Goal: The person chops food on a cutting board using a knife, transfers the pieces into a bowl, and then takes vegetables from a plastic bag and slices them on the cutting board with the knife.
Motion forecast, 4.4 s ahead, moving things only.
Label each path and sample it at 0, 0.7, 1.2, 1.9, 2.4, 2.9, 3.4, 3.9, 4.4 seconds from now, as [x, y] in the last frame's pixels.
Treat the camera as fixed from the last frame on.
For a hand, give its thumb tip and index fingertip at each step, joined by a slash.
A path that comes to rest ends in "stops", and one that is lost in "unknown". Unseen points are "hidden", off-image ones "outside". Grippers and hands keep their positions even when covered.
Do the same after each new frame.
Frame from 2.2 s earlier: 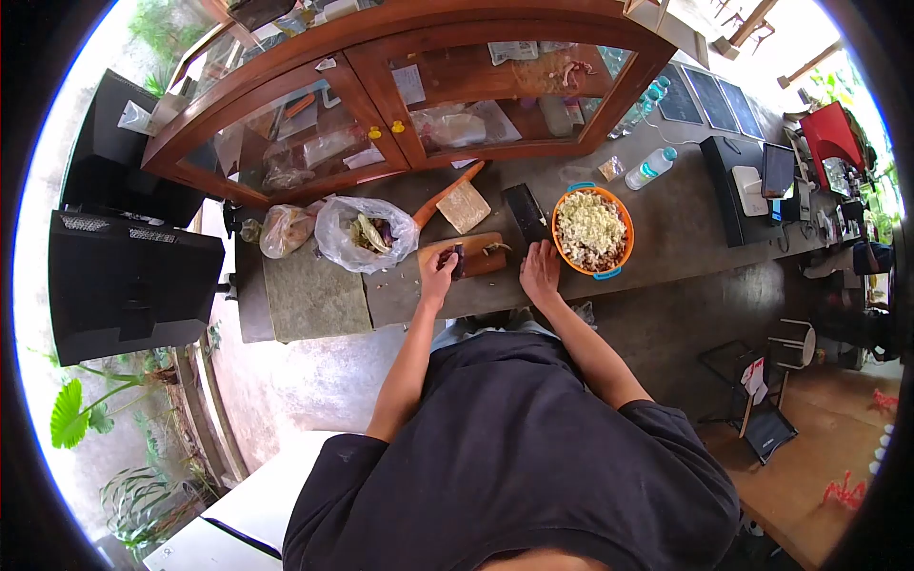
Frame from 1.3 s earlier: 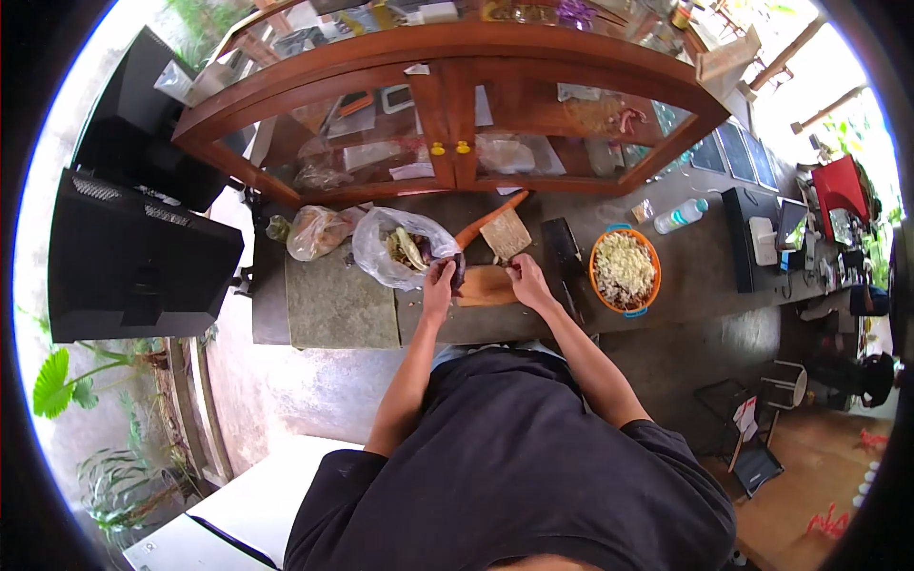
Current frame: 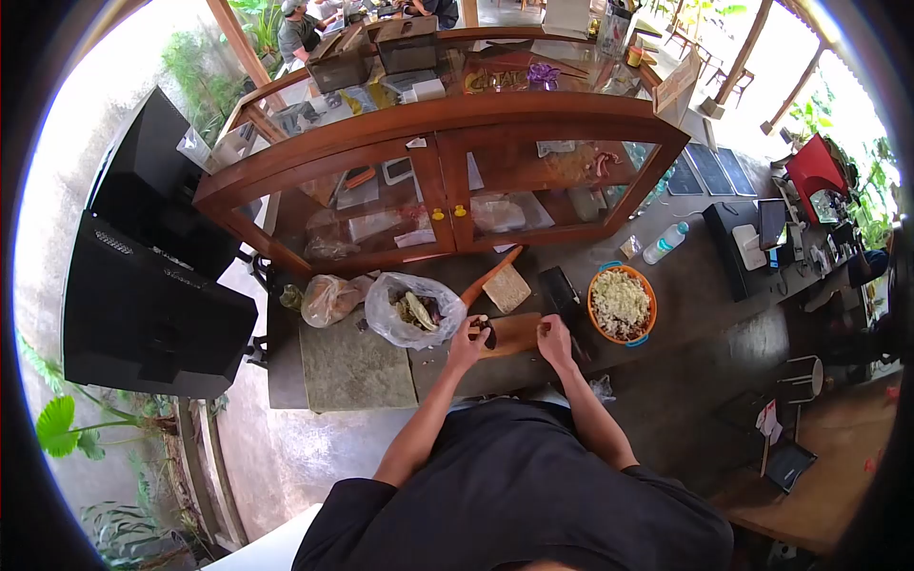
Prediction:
dark-bladed cleaver: [561, 295] [563, 302] [558, 315] [507, 335] [503, 334] [496, 331] stops
right hand: [538, 327]/[545, 318] [566, 344]/[578, 325] [568, 339]/[574, 327] [543, 364]/[535, 339] [541, 369]/[529, 341] [533, 368]/[520, 336] [524, 361]/[512, 328] [533, 367]/[519, 334] [531, 362]/[518, 333]

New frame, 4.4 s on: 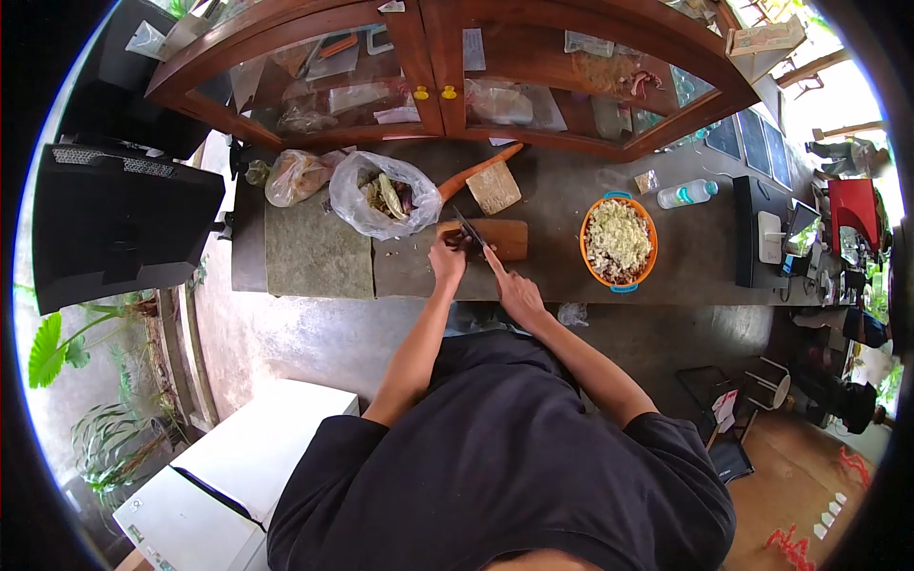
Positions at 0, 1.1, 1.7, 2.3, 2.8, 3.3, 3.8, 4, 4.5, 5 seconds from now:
dark-bladed cleaver: [470, 231] [483, 237] [485, 240] [485, 233] [477, 234] [474, 232] [480, 233] [477, 240] [476, 244] [480, 248]
left hand: [468, 238]/[458, 233] [467, 240]/[459, 236] [459, 252]/[446, 239] [479, 263]/[457, 227] [475, 246]/[457, 227] [475, 250]/[452, 228] [480, 261]/[454, 226] [475, 265]/[456, 228] [467, 249]/[457, 227] [477, 263]/[455, 228]

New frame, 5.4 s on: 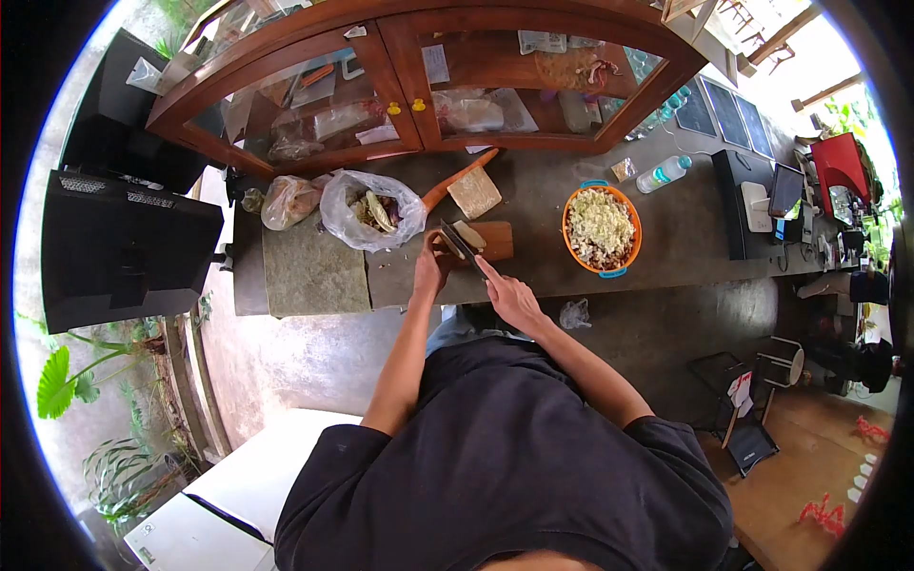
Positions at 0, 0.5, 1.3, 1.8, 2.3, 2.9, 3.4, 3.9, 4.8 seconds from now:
dark-bladed cleaver: [461, 247] [454, 246] [455, 241] [454, 240] [454, 239] [451, 236] [446, 236] [467, 252] [473, 256]
right hand: [491, 285]/[483, 255] [489, 291]/[475, 256] [489, 288]/[476, 251] [489, 285]/[475, 249] [486, 284]/[472, 248] [485, 280]/[472, 246] [480, 280]/[465, 245] [501, 296]/[491, 260] [497, 282]/[507, 275]

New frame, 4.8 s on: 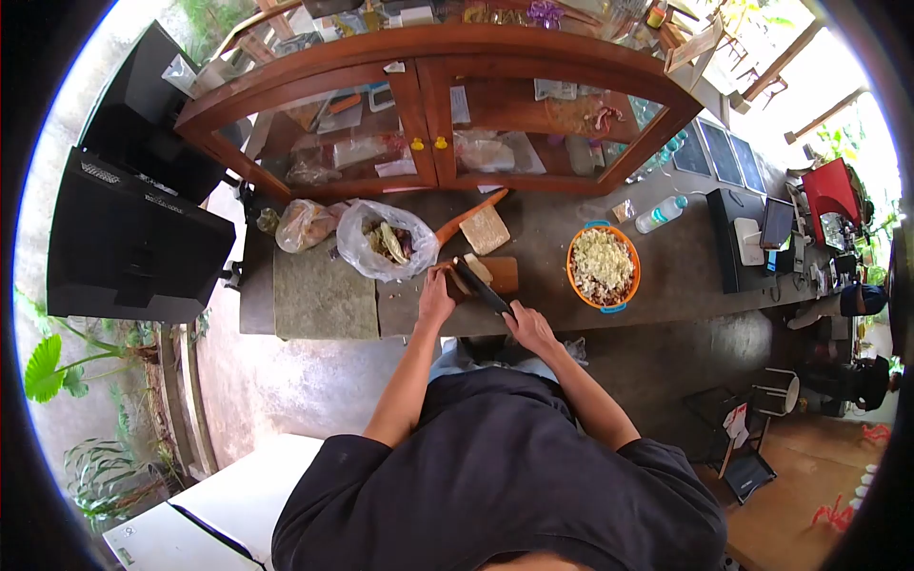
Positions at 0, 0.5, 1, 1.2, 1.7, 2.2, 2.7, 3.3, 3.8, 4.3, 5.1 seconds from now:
dark-bladed cleaver: [483, 290] [480, 281] [483, 282] [487, 283] [486, 285] [486, 278] [503, 274] [506, 274] [510, 274] [508, 271] [498, 277]
pale eggplant slice: [478, 268] [478, 268] [478, 268] [478, 268] [478, 268] [478, 268] [478, 268] [478, 268] [467, 259] [456, 250] [454, 252]
left hand: [455, 294]/[446, 266] [456, 296]/[445, 262] [461, 301]/[448, 267] [466, 302]/[451, 267] [459, 303]/[446, 274] [473, 301]/[449, 269] [475, 300]/[453, 264] [481, 294]/[464, 258] [484, 286]/[472, 257] [466, 260]/[439, 240] [477, 303]/[456, 266]
right hand: [505, 315]/[514, 309] [503, 306]/[511, 296] [507, 308]/[513, 302] [508, 310]/[516, 305] [508, 308]/[517, 306] [508, 308]/[518, 307] [521, 305]/[529, 301] [524, 305]/[532, 301] [527, 306]/[535, 303] [525, 305]/[533, 302] [517, 308]/[526, 306]

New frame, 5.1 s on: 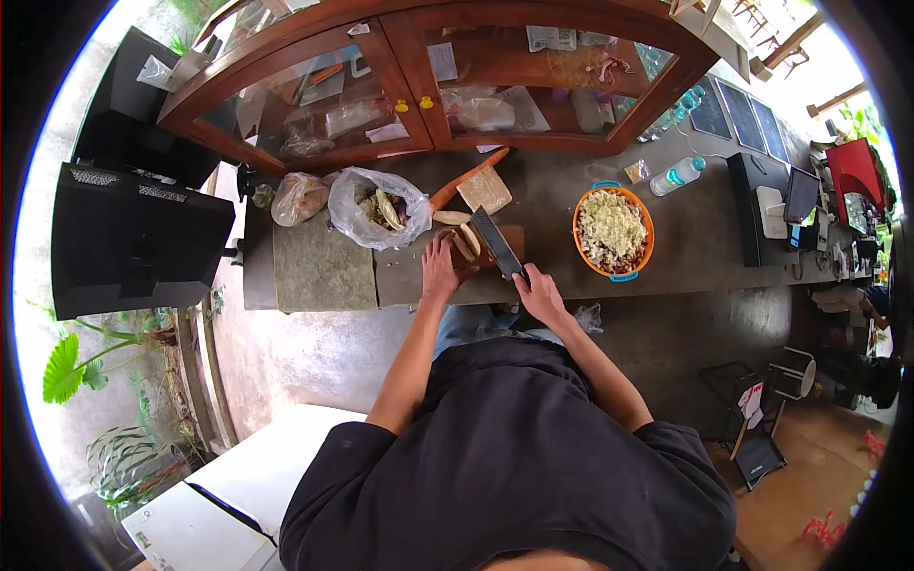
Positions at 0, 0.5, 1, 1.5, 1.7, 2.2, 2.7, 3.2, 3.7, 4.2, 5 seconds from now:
dark-bladed cleaver: [496, 243] [495, 253] [476, 253] [475, 254] [475, 255] [471, 252] [465, 252] [472, 261] [479, 269] [486, 275] [480, 265]
left hand: [475, 270]/[452, 232] [468, 267]/[450, 233] [444, 266]/[443, 245] stops
right hand: [517, 276]/[526, 274] [516, 283]/[525, 280] [498, 284]/[509, 283] [498, 287]/[508, 285] [497, 287]/[508, 286] [492, 284]/[501, 282] [486, 289]/[493, 280] [494, 292]/[501, 284] [505, 305]/[512, 300] [512, 312]/[518, 303] [505, 298]/[512, 289]

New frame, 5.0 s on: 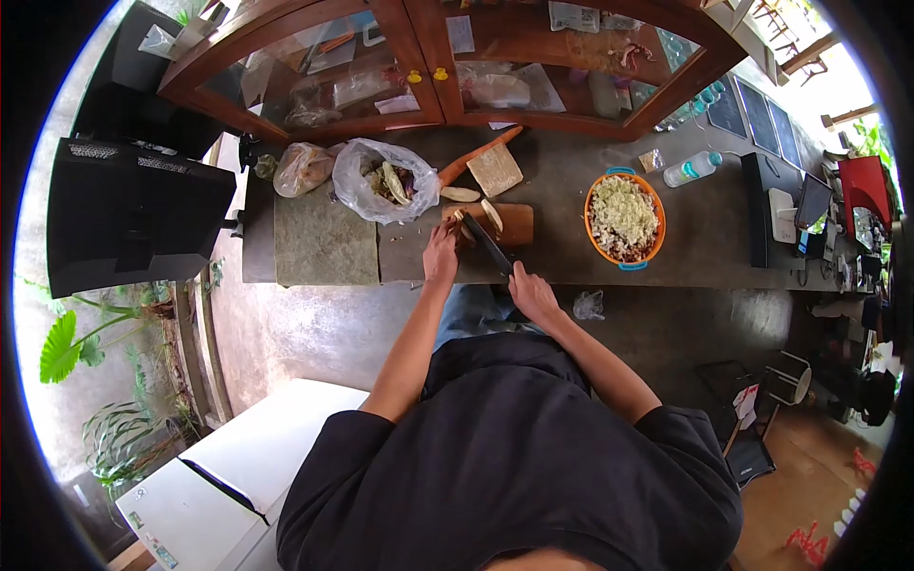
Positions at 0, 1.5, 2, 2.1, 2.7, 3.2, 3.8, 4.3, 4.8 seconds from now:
dark-bladed cleaver: [487, 244] [486, 235] [479, 236] [479, 236] [478, 234] [473, 233] [479, 236] [480, 236] [472, 229]
right hand: [512, 279]/[519, 270] [508, 270]/[516, 267] [500, 271]/[508, 267] [500, 272]/[508, 267] [498, 271]/[505, 261] [498, 270]/[502, 255] [503, 273]/[509, 260] [506, 269]/[511, 259] [496, 259]/[501, 251]

